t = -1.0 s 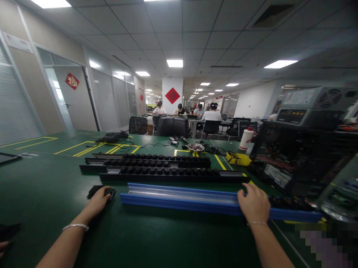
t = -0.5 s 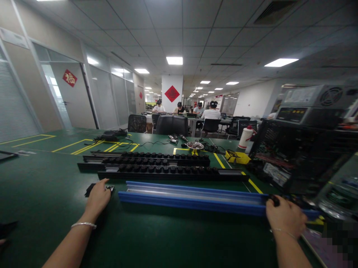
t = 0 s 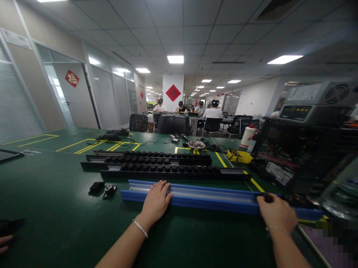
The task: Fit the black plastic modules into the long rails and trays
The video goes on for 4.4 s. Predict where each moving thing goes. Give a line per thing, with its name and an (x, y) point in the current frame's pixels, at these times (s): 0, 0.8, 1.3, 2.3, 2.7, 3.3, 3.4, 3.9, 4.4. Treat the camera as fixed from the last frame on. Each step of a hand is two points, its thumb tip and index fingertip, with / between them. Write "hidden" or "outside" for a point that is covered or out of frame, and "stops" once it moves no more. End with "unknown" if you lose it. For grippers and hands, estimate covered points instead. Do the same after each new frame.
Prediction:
black plastic socket module: (267, 198) (235, 193) (219, 191) (192, 190) (188, 190) (164, 189) (160, 188) (145, 186) (132, 184)
left hand: (172, 194)/(170, 185) (171, 193)/(170, 184) (171, 194)/(170, 184) (194, 196)/(191, 187) (189, 194)/(188, 188) (163, 191)/(165, 184) (159, 190)/(160, 184) (143, 189)/(147, 182) (128, 186)/(132, 178)
right hand: (262, 195)/(268, 195) (230, 191)/(234, 189) (216, 190)/(219, 187) (198, 191)/(196, 188) (206, 191)/(203, 187) (208, 192)/(205, 188) stops

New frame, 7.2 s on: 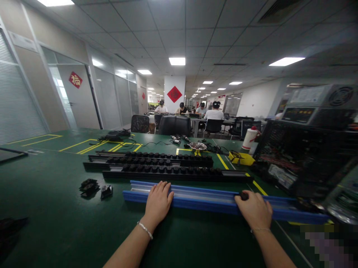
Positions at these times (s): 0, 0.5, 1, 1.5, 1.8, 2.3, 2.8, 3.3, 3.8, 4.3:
black plastic socket module: (244, 196) (222, 194) (204, 192) (194, 191) (191, 190) (187, 190) (179, 191) (162, 189) (148, 188) (134, 186)
left hand: (172, 192)/(171, 184) (172, 192)/(171, 184) (172, 192)/(171, 184) (173, 191)/(172, 184) (183, 193)/(182, 184) (190, 195)/(188, 188) (179, 193)/(179, 188) (158, 191)/(161, 184) (144, 189)/(148, 183) (133, 188)/(136, 180)
right hand: (239, 195)/(242, 193) (218, 193)/(220, 192) (203, 192)/(204, 190) (192, 191)/(193, 189) (189, 191)/(190, 189) (194, 188)/(192, 187) (218, 194)/(216, 190) stops

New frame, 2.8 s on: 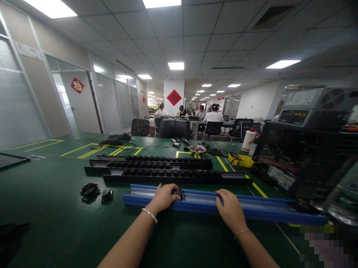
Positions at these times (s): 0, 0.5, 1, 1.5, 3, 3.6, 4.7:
black plastic socket module: (178, 194) (162, 192) (148, 191) (135, 189) (108, 197) stops
black plastic socket module: hidden hidden hidden hidden (301, 205) (298, 205) (265, 201)
left hand: (179, 196)/(179, 191) (158, 194)/(161, 188) (144, 193)/(148, 186) (133, 192)/(136, 184) (145, 188)/(146, 180) (165, 197)/(165, 187) (165, 196)/(165, 187)
right hand: (218, 197)/(216, 193) (219, 197)/(216, 193) (219, 197)/(216, 193) (219, 197)/(216, 193) (235, 192)/(234, 188) (294, 203)/(309, 206) (259, 197)/(264, 201)

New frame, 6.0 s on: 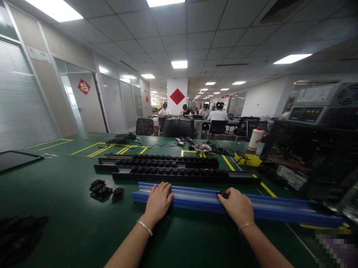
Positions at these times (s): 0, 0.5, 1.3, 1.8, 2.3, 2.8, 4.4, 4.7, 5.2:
black plastic socket module: (224, 194) (207, 192) (190, 191) (169, 190) (145, 187) hidden (122, 194) stops
black plastic socket module: (322, 207) (322, 207) (322, 207) (322, 207) (322, 207) (322, 207) (307, 204) (296, 202) (269, 199)
left hand: (172, 194)/(172, 185) (179, 196)/(177, 187) (190, 195)/(190, 189) (169, 193)/(171, 187) (144, 188)/(147, 182) unknown
right hand: (221, 193)/(225, 197) (204, 193)/(209, 195) (197, 191)/(195, 194) (231, 195)/(228, 196) (240, 198)/(236, 201) (240, 198)/(237, 202) (296, 200)/(304, 204) (286, 199)/(292, 203) (260, 197)/(267, 201)

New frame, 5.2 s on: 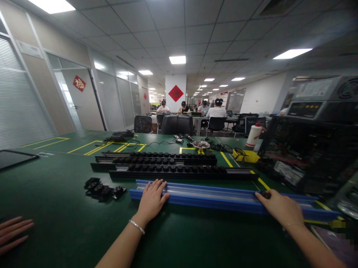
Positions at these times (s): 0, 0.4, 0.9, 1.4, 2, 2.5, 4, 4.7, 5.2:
black plastic socket module: (266, 195) (246, 193) (227, 191) (215, 190) (200, 190) (194, 190) hidden hidden hidden
long blue rail: (223, 199) (223, 199) (223, 199) (223, 199) (223, 199) (223, 199) (223, 199) (210, 193) (202, 187)
right hand: (257, 192)/(264, 197) (240, 190)/(247, 195) (222, 189)/(229, 194) (210, 188)/(217, 192) (201, 187)/(204, 192) (212, 189)/(210, 187) (208, 202)/(209, 202) (194, 195)/(194, 194) (211, 172)/(207, 170)

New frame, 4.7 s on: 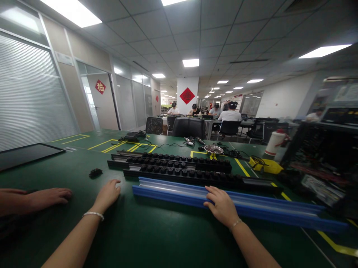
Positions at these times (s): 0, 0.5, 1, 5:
long blue rail: (224, 203) (215, 195) stops
long black rail filled with modules: (197, 179) (195, 174) (192, 175) (223, 202)
left hand: (119, 186)/(120, 182) (135, 173)/(140, 170) (133, 175)/(139, 174) (184, 203)/(176, 196)
right hand: (206, 202)/(207, 201) (225, 180)/(221, 177) (247, 184)/(248, 187) unknown

